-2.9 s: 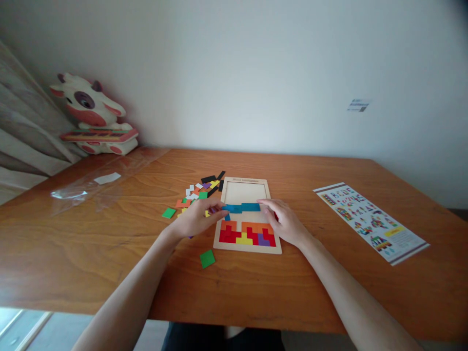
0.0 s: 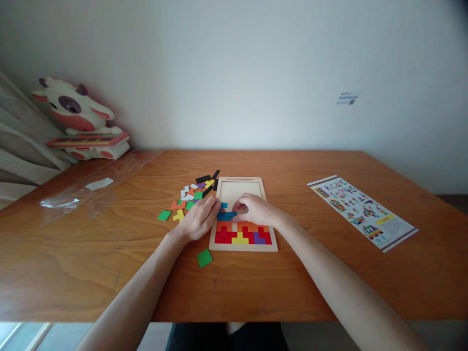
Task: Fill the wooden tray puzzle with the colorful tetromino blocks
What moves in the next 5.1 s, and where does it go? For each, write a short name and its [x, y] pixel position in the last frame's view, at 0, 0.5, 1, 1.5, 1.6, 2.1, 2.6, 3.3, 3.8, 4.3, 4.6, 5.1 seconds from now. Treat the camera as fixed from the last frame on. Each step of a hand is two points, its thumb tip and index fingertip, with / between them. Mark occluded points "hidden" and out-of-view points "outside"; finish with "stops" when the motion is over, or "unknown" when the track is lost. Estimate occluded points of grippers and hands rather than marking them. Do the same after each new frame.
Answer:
blue tetromino block: [228, 215] [233, 203] [234, 215] [235, 216] [235, 217] [231, 223] stops
blue tetromino block: [224, 207] [224, 207] [224, 207] [224, 207] [224, 207] [224, 207] [228, 210] [234, 201] [235, 212] [239, 219] stops
left hand: [221, 204]/[223, 212] [222, 205]/[222, 213] [223, 207]/[222, 214] [223, 207]/[222, 214] [222, 207]/[222, 214] [223, 208]/[221, 216] [226, 208]/[225, 215] [232, 208]/[230, 199] [234, 215]/[238, 212] [235, 255]/[242, 216] [237, 255]/[243, 216] [173, 194]/[179, 191]
right hand: [233, 221]/[234, 212] [235, 211]/[236, 204] [237, 209]/[236, 209] [239, 210]/[231, 210] [239, 211]/[231, 211] [235, 219]/[232, 221] [243, 201]/[237, 198] [239, 204]/[233, 192] [242, 211]/[240, 211] [242, 215]/[243, 216] [242, 209]/[244, 210] [259, 189]/[261, 184]

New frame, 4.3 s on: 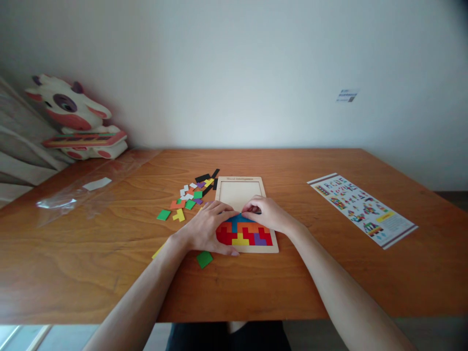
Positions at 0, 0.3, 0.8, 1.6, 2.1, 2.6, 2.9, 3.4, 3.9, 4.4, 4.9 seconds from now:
left hand: [236, 254]/[242, 215] [238, 254]/[243, 215] [172, 194]/[178, 190] [181, 197]/[174, 200] [187, 206]/[182, 199] [197, 204]/[192, 203] [200, 190]/[202, 193] [210, 196]/[209, 194] [190, 196]/[189, 191] [188, 198]/[187, 195] [198, 198]/[203, 190]
right hand: [243, 214]/[243, 215] [242, 208]/[244, 209] [260, 188]/[261, 182] [275, 183]/[277, 182] [276, 182]/[278, 182] [275, 183]/[278, 182] [272, 184]/[274, 182] [270, 184]/[273, 182] [263, 186]/[260, 192] [249, 200]/[248, 208] [246, 203]/[250, 212]

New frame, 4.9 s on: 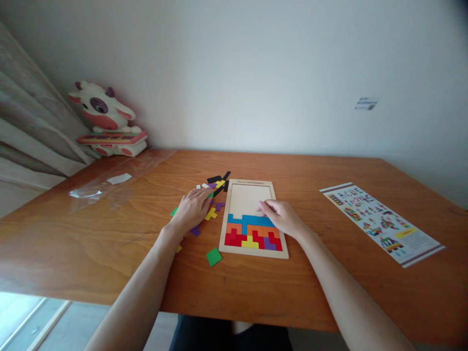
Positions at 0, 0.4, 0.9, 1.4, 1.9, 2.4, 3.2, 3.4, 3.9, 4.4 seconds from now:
green square block: [211, 196] [208, 199] [204, 204] [201, 208] [197, 207] stops
white tetromino block: hidden hidden hidden hidden hidden hidden [202, 198] [207, 197] [218, 196] [242, 214]
left hand: [210, 198]/[215, 190] [214, 200]/[217, 190] [214, 199]/[216, 193] [214, 212]/[217, 206] [194, 192]/[196, 188] [197, 194]/[204, 191] [199, 197]/[197, 195] [206, 197]/[198, 199] [215, 196]/[217, 197] [240, 213]/[241, 212]
right hand: [257, 206]/[259, 216] [258, 204]/[255, 212] [258, 203]/[258, 215] [259, 203]/[257, 213] [262, 200]/[257, 210] [262, 200]/[257, 210] [260, 203]/[256, 209] [259, 203]/[256, 210] [259, 205]/[256, 210] [247, 216]/[244, 212]

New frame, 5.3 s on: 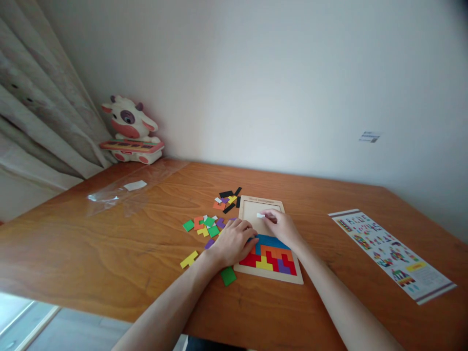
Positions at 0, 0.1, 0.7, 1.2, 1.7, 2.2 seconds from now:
left hand: [258, 240]/[257, 237] [258, 241]/[258, 238] [259, 244]/[258, 240] [257, 243]/[258, 240] [211, 203]/[214, 200] [199, 199]/[200, 196]
right hand: [264, 217]/[260, 214] [261, 212]/[257, 210] [254, 219]/[247, 215] [246, 214]/[242, 205] [219, 206]/[214, 206] [214, 204]/[216, 205]

